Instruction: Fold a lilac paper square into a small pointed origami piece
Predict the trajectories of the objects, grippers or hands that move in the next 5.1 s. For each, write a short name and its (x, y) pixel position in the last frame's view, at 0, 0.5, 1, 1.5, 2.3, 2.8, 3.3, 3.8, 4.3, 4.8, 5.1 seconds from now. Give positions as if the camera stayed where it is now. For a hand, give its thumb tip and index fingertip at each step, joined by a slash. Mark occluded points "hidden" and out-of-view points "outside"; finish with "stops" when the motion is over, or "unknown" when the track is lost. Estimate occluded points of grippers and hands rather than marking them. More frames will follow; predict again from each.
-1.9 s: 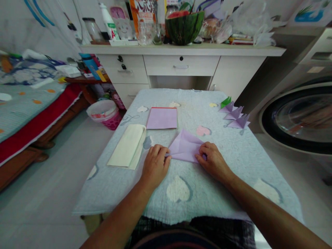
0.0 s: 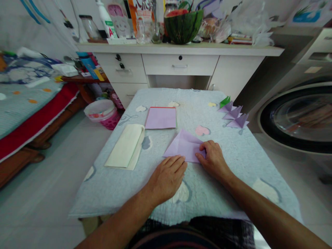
left hand: (183, 174)/(188, 165) (183, 174)/(188, 165) (183, 173)/(187, 165) (182, 173)/(187, 165) (181, 171)/(186, 164) (179, 172)/(185, 164) (167, 155)/(167, 156) (166, 155)/(166, 155) (163, 154)/(162, 155) (161, 151)/(162, 151) (168, 156)/(163, 151)
right hand: (198, 153)/(200, 151) (195, 158)/(190, 160) (191, 164)/(186, 160) (190, 163)/(187, 158) (189, 160)/(187, 161) (186, 157)/(185, 158) (185, 155)/(185, 156) (185, 157)/(184, 156) (183, 163)/(175, 159) (182, 163)/(174, 159) (182, 164)/(171, 158)

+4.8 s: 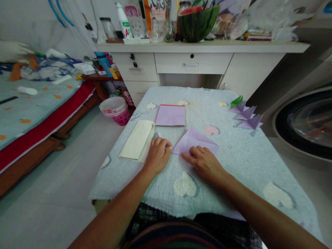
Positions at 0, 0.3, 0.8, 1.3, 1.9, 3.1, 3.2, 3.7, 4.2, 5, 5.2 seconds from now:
left hand: (170, 147)/(170, 148) (177, 152)/(171, 148) (173, 151)/(171, 147) (174, 152)/(174, 149) (173, 151)/(173, 150) (175, 151)/(175, 149) (177, 152)/(178, 148) (188, 159)/(195, 159) (177, 156)/(182, 153) (182, 154)/(185, 156) (184, 155)/(187, 156)
right hand: (190, 161)/(182, 156) (190, 161)/(179, 154) (192, 163)/(183, 156) (194, 163)/(184, 157) (201, 164)/(191, 159) (205, 154)/(210, 151) (205, 153)/(208, 152) (201, 168)/(201, 151) (214, 153)/(206, 150) (204, 166)/(194, 161) (206, 163)/(196, 158)

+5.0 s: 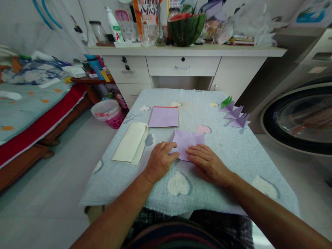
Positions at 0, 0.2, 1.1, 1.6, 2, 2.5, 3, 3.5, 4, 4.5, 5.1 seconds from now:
left hand: (175, 154)/(178, 156) (177, 155)/(180, 156) (173, 152)/(176, 151) (175, 157)/(179, 156) (172, 155)/(172, 154) (170, 153)/(170, 152) (169, 151)/(169, 152) (167, 150)/(167, 151) (181, 161)/(184, 159) (185, 172)/(187, 160) (185, 173)/(186, 158)
right hand: (197, 165)/(187, 160) (198, 162)/(188, 157) (195, 163)/(186, 160) (194, 162)/(189, 160) (197, 155)/(195, 153) (198, 156)/(194, 152) (198, 155)/(191, 155) (198, 155)/(190, 154) (198, 155)/(190, 154) (198, 156)/(192, 157) (198, 154)/(193, 155)

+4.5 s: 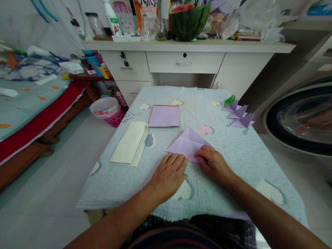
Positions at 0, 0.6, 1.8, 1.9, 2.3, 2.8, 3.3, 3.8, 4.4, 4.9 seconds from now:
left hand: (186, 174)/(188, 162) (187, 175)/(188, 159) (186, 174)/(188, 159) (186, 174)/(188, 159) (185, 174)/(189, 159) (186, 174)/(189, 159) (193, 178)/(193, 159) (193, 178)/(193, 159) (191, 177)/(191, 158) (184, 177)/(183, 158)
right hand: (200, 157)/(194, 158) (200, 155)/(195, 157) (202, 155)/(198, 153) (202, 155)/(200, 153) (203, 155)/(203, 150) (203, 155)/(204, 150) (204, 154)/(204, 149) (205, 154)/(203, 150) (198, 161)/(189, 157) (188, 169)/(183, 156)

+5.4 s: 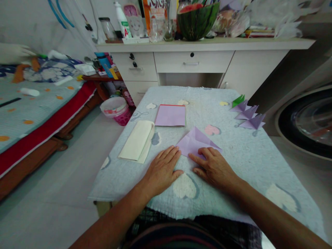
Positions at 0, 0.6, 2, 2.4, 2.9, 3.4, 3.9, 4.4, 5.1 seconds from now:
left hand: (181, 171)/(181, 153) (171, 150)/(173, 151) (172, 148)/(171, 148) (171, 149)/(172, 148) (177, 148)/(172, 148) (173, 149)/(172, 148) (169, 149)/(171, 147) (167, 149)/(170, 146) (195, 156)/(199, 155)
right hand: (194, 168)/(189, 156) (193, 169)/(189, 157) (180, 172)/(175, 152) (184, 175)/(180, 156) (187, 176)/(184, 158) (200, 181)/(196, 163) (214, 185)/(208, 167) (221, 176)/(217, 175) (207, 160)/(205, 156)

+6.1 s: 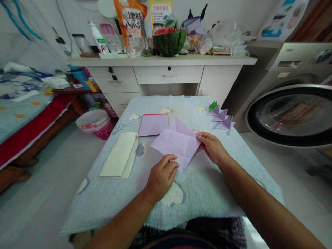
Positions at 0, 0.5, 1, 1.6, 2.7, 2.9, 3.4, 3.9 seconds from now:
creased lilac paper square: (177, 142) (176, 143) (179, 147) (182, 155) (176, 151) (175, 151) (175, 150) (176, 149)
left hand: (173, 167)/(178, 168) (172, 166)/(178, 166) (167, 162)/(172, 157) (182, 174)/(182, 175) (181, 173)/(182, 174) (180, 172)/(182, 173) (175, 170)/(179, 167) (173, 161)/(174, 161)
right hand: (197, 137)/(196, 139) (195, 140)/(195, 140) (195, 140)/(195, 140) (190, 142)/(187, 135) (190, 145)/(188, 131) (195, 156)/(186, 151) (192, 163)/(190, 163) (195, 161)/(194, 163)

